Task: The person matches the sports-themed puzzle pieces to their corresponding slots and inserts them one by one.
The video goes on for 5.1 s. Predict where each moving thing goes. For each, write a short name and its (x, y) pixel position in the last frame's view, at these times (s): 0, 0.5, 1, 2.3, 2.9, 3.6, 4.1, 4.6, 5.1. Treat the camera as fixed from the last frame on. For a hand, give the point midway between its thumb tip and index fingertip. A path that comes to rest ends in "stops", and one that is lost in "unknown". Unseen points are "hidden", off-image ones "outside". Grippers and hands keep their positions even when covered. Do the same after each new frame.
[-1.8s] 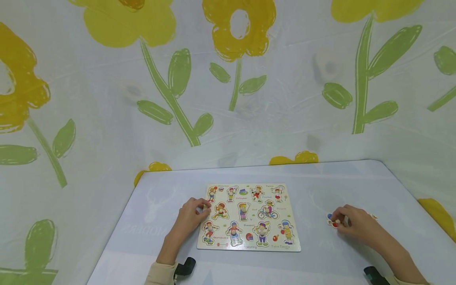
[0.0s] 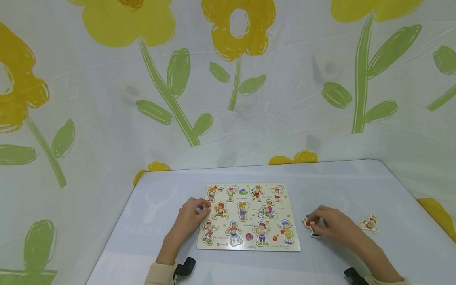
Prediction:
table tennis player puzzle piece with blue cap: (311, 225) (298, 227) (288, 232) stops
right hand: (309, 227) (296, 229) (286, 232) (284, 234) (294, 233) (324, 224) (349, 220) (361, 224) (368, 226)

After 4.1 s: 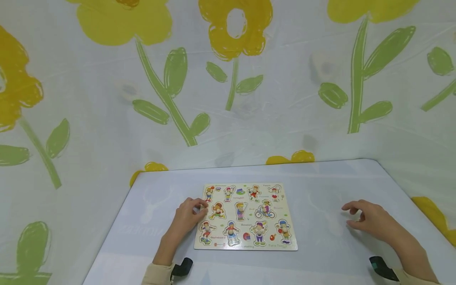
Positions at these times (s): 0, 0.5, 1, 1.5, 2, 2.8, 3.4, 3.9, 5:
athlete puzzle piece in white and red: (365, 222) (365, 222) (364, 223) (358, 220) (357, 220) (352, 220) (329, 212) (315, 205) (291, 201)
right hand: (345, 219) (358, 222) (364, 224) (360, 219) (357, 220) (352, 220) (330, 213) (315, 207) (290, 200)

